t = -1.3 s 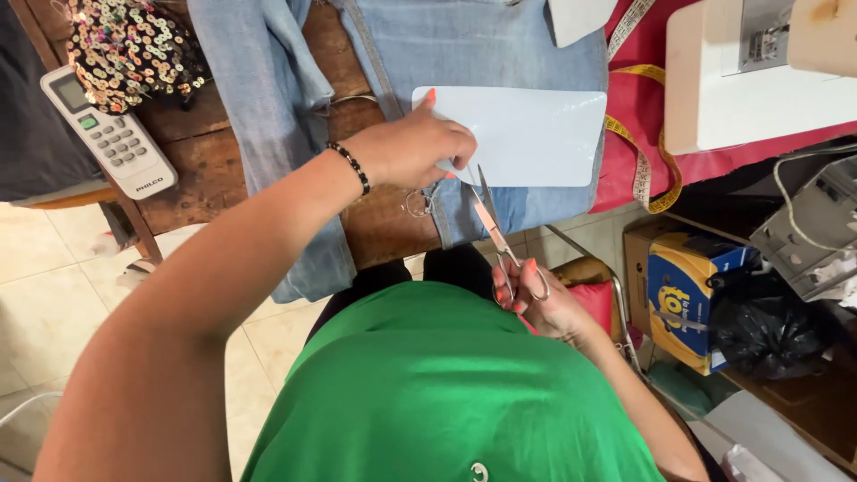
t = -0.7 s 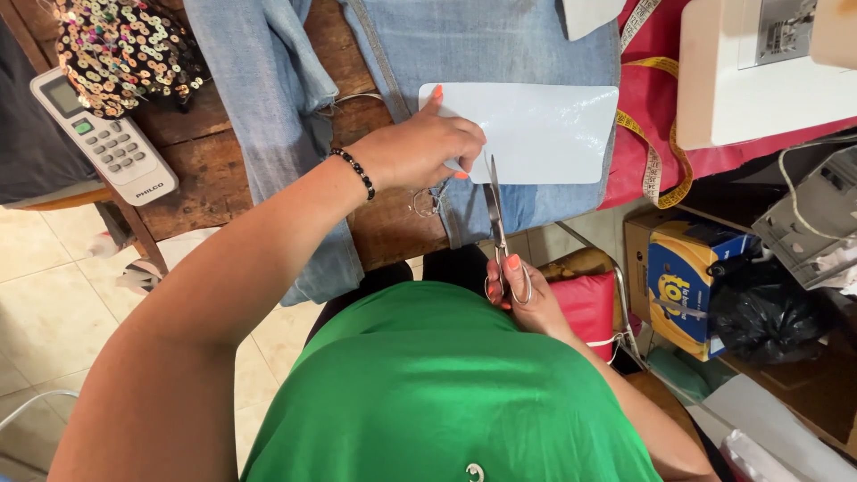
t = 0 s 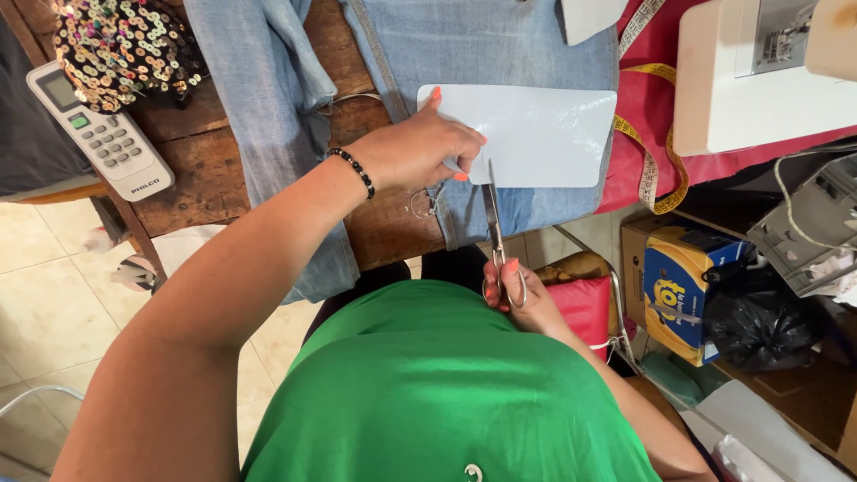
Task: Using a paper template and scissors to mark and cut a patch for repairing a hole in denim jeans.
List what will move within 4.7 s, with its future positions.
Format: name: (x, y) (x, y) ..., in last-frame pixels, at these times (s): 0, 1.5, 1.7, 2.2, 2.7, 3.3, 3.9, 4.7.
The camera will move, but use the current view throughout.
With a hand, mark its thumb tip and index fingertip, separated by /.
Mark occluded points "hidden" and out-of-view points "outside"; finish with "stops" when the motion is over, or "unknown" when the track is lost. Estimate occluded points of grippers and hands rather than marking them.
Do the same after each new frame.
silver metal scissors: (497, 240) (530, 199) (527, 200) (526, 201) (571, 180) (519, 198) (522, 189) (523, 188)
large pale blue patch sheet: (521, 135) (541, 136) (539, 132) (545, 139) (575, 143) (507, 148) (509, 149) (506, 160)
thin pale blue patch strip: (453, 166) (469, 156) (464, 154) (467, 141) (477, 64) hidden hidden hidden
left hand: (457, 179)/(458, 177) (467, 174)/(474, 168) (465, 172)/(472, 170) (473, 159)/(480, 156) (580, 66)/(569, 73) (462, 155)/(455, 162) (472, 171)/(463, 161) (481, 186)/(475, 172)
right hand: (510, 259)/(489, 280) (573, 192)/(553, 237) (566, 197)/(549, 238) (559, 204)/(554, 239) (618, 177)/(605, 215) (547, 228)/(544, 243) (548, 223)/(547, 233) (543, 211)/(548, 219)

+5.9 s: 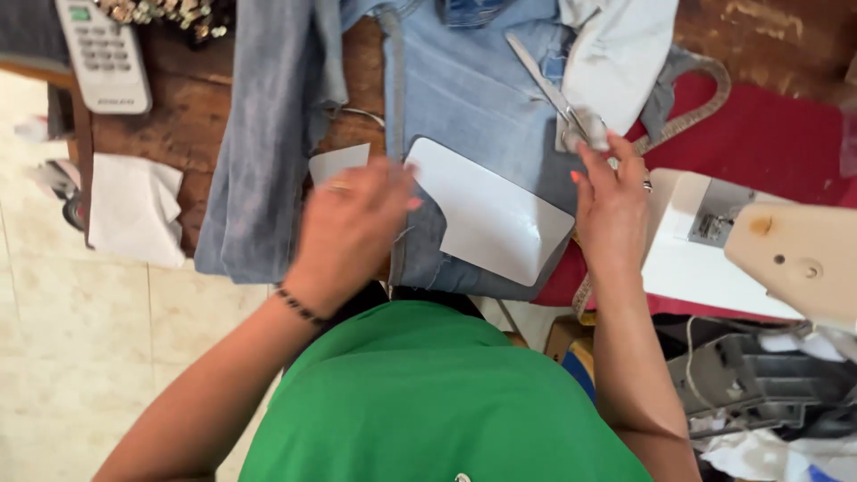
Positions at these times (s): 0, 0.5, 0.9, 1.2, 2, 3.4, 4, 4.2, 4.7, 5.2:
large pale blue patch sheet: (493, 214) (482, 263) (500, 220) (493, 218) (491, 217) (481, 210) (481, 210) (494, 209) stops
left hand: (398, 194)/(409, 168) (416, 236)/(421, 243) (435, 186)/(434, 150) (433, 178)/(429, 137) (515, 232)/(536, 218) (446, 244)/(449, 155) (415, 182)/(434, 158) (416, 172)/(433, 162) (406, 206)/(400, 191) (395, 205)/(397, 186)
right hand: (580, 170)/(582, 142) (554, 290)/(538, 292) (556, 236)/(594, 230) (551, 222)/(591, 217) (551, 220)/(589, 216) (451, 234)/(495, 178) (480, 277)/(511, 214) (524, 266)/(519, 248) (550, 211)/(559, 187) (558, 217)/(575, 196)

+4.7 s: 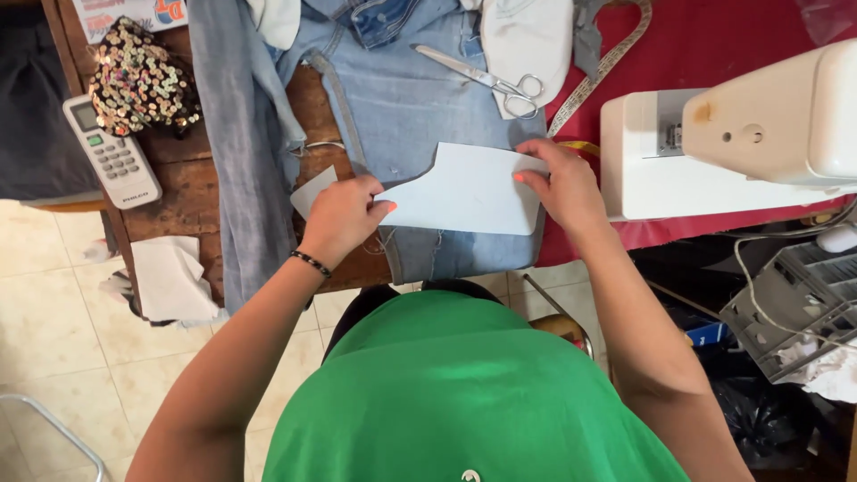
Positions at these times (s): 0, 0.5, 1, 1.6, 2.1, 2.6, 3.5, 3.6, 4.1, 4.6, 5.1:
large pale blue patch sheet: (469, 191) (468, 193) (455, 177) (463, 187) (457, 201) (455, 194) (462, 183) (465, 184) (463, 196) stops
left hand: (389, 210)/(382, 200) (378, 211)/(375, 195) (420, 86)/(422, 65) (396, 195)/(382, 158) (392, 165)/(389, 159) (394, 152)/(392, 144) (467, 218)/(484, 183) (468, 223)/(486, 194) (465, 232)/(488, 200) (462, 225)/(483, 195) (470, 232)/(491, 198)
right hand: (518, 174)/(518, 150) (531, 178)/(539, 153) (505, 270)/(499, 258) (546, 168)/(570, 159) (542, 189)/(544, 196) (542, 188)/(546, 197) (531, 218)/(523, 212) (510, 233)/(502, 220) (498, 237)/(498, 219) (493, 245)/(497, 218) (498, 245)/(503, 219)

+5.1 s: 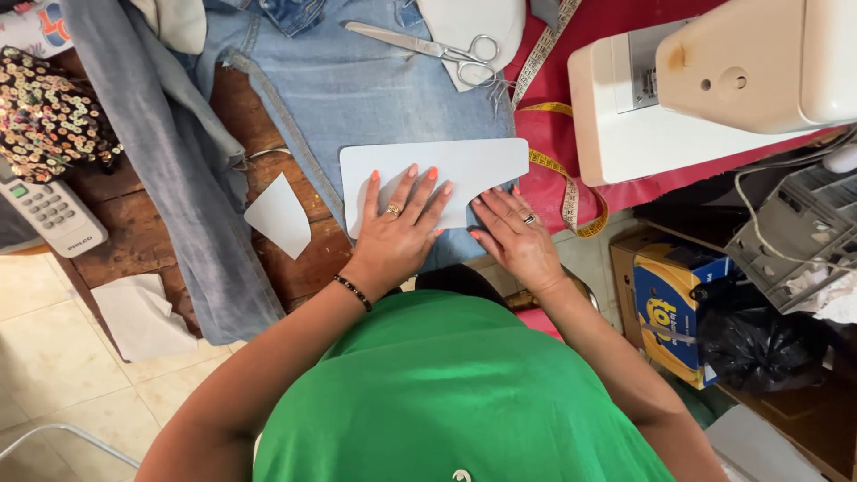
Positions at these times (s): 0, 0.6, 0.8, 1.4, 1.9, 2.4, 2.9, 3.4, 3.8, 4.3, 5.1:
left hand: (438, 225)/(453, 187) (432, 212)/(444, 179) (429, 211)/(441, 176) (427, 215)/(437, 179) (430, 219)/(438, 180) (425, 222)/(428, 183) (431, 216)/(434, 184) (441, 224)/(443, 183) (465, 196)/(475, 157) (461, 202)/(477, 169) (462, 221)/(466, 168)
right hand: (472, 232)/(472, 205) (474, 218)/(462, 200) (462, 206)/(466, 181) (467, 208)/(479, 200) (447, 204)/(449, 195) (446, 200)/(447, 188) (485, 220)/(480, 215) (459, 236)/(459, 208) (468, 225)/(463, 212) (522, 170)/(540, 142) (464, 163)/(462, 150)

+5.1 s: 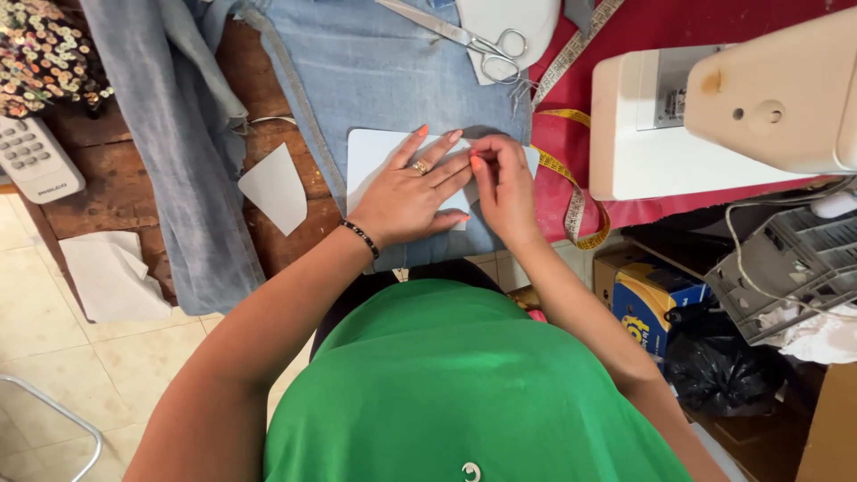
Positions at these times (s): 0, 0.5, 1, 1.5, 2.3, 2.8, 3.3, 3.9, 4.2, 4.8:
silver metal scissors: (459, 35) (459, 35) (459, 35) (459, 35) (459, 35) (459, 35) (459, 35) (479, 61) (570, 225) (533, 257)
left hand: (466, 218)/(477, 164) (399, 206)/(386, 143) (375, 218)/(369, 140) (491, 206)/(500, 152) (487, 186)/(505, 165) (492, 179)/(514, 157) (495, 181)/(514, 159) (500, 173)/(506, 158) (504, 180)/(505, 144) (501, 167)/(501, 142)
right hand: (478, 158)/(478, 144) (419, 215)/(431, 150) (431, 230)/(433, 153) (439, 230)/(442, 165) (502, 181)/(501, 169) (532, 164)/(550, 155) (529, 124)/(535, 116) (541, 101)/(539, 85) (545, 260)/(546, 258) (513, 286)/(519, 279)

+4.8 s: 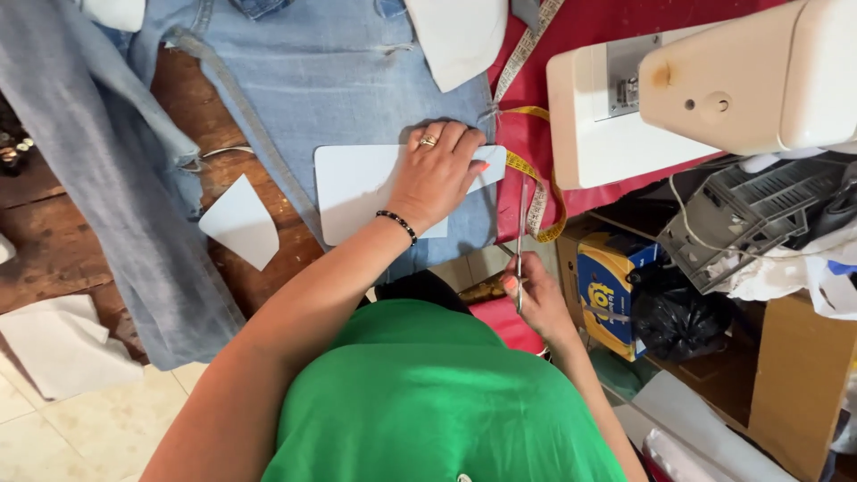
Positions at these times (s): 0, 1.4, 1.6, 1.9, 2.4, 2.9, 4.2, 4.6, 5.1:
silver metal scissors: (520, 248) (495, 232) (496, 225) (496, 226) (496, 224) (513, 210) (533, 164) stops
left hand: (479, 165)/(478, 142) (478, 152)/(470, 153) (475, 153)/(468, 154) (474, 153)/(467, 154) (474, 154)/(467, 155) (475, 153)/(470, 154) (420, 216)/(418, 162) (375, 254)/(377, 201) (355, 239)/(376, 218)
right hand: (504, 278)/(507, 270) (477, 259)/(495, 252) (476, 249)/(491, 247) (477, 250)/(486, 254) (475, 245)/(482, 251) (488, 239)/(500, 246) (432, 194)/(419, 171) (430, 226)/(419, 193) (441, 231)/(427, 223)

